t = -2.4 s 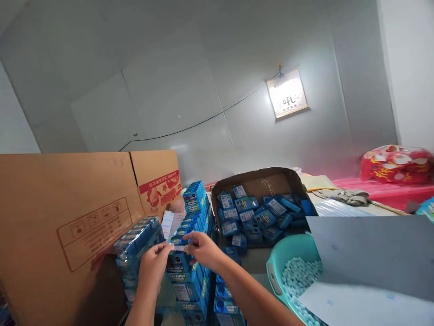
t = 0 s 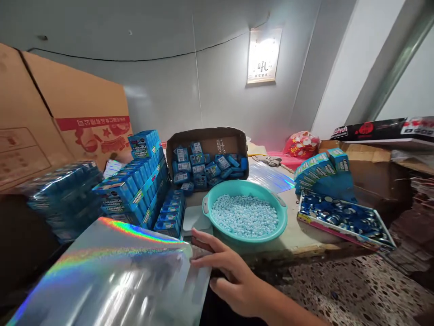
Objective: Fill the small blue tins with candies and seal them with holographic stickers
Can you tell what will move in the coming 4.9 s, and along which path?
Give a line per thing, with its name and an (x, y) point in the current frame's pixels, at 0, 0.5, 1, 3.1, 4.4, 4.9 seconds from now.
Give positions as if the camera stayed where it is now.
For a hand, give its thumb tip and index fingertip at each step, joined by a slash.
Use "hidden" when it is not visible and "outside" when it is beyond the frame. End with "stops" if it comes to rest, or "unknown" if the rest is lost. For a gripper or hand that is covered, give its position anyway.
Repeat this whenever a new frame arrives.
holographic sticker sheet: (119, 276) (160, 296) outside hidden (255, 209) (255, 209)
holographic sticker strip: hidden hidden hidden (133, 300) hidden (111, 176)
right hand: (209, 287)/(192, 267) (214, 267)/(211, 244) (175, 300)/(167, 295) unknown

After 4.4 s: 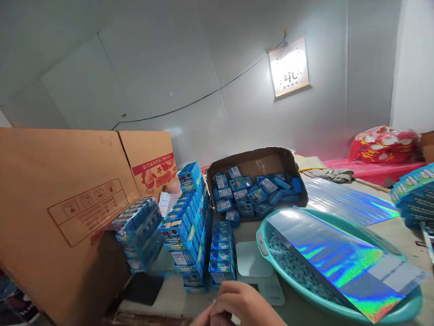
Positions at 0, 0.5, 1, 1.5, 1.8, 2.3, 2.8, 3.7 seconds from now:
holographic sticker strip: hidden (178, 220) (174, 202) (173, 200) (177, 198) (178, 196) (184, 198) (181, 213)
right hand: (215, 322)/outside (191, 205)/(192, 209) (178, 198)/(178, 202) (178, 200)/(176, 204) (181, 200)/(178, 203) (180, 194)/(180, 197) (188, 191)/(188, 194) (189, 204)/(190, 210)

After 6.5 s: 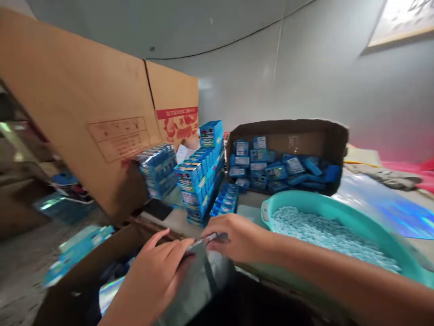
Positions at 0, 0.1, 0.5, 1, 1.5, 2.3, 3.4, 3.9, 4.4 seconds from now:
holographic sticker sheet: (190, 285) (177, 280) (203, 289) (159, 307) (158, 320) (209, 297) hidden (347, 222) (347, 222)
holographic sticker strip: hidden hidden hidden hidden hidden hidden (211, 212) (216, 189) (200, 205)
left hand: (189, 262)/(196, 244) (178, 258)/(183, 245) (200, 268)/(199, 250) (209, 284)/(202, 276) (210, 273)/(211, 258) (225, 301)/(216, 268) (211, 210)/(191, 205) (216, 190)/(196, 186) (198, 207)/(178, 196)
right hand: (211, 252)/(204, 250) (208, 246)/(210, 247) (212, 266)/(219, 269) unknown

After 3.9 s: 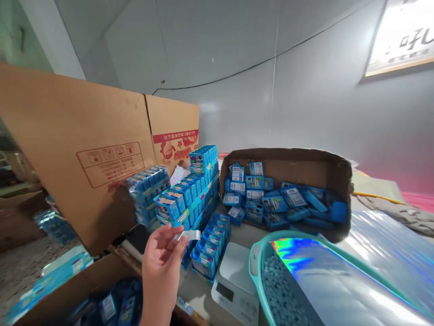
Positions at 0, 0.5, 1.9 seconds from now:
holographic sticker strip: (189, 235) (163, 260) outside
left hand: (185, 239)/(168, 228) (157, 265)/(141, 244) outside/(181, 321)

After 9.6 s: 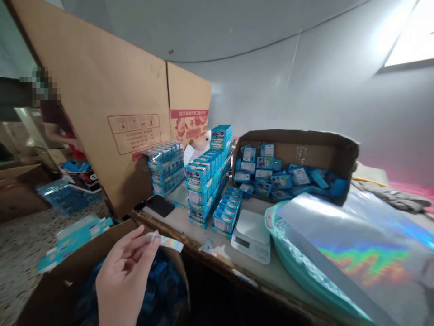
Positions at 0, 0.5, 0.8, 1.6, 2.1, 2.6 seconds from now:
holographic sticker sheet: (293, 256) (376, 247) (378, 257) stops
holographic sticker strip: (167, 242) (214, 181) (215, 177) (217, 190) (224, 197) (217, 199)
left hand: (161, 236)/(144, 225) (205, 170)/(196, 163) (201, 168)/(195, 164) (194, 189)/(192, 182) (221, 206)/(229, 194) (218, 186)/(215, 181)

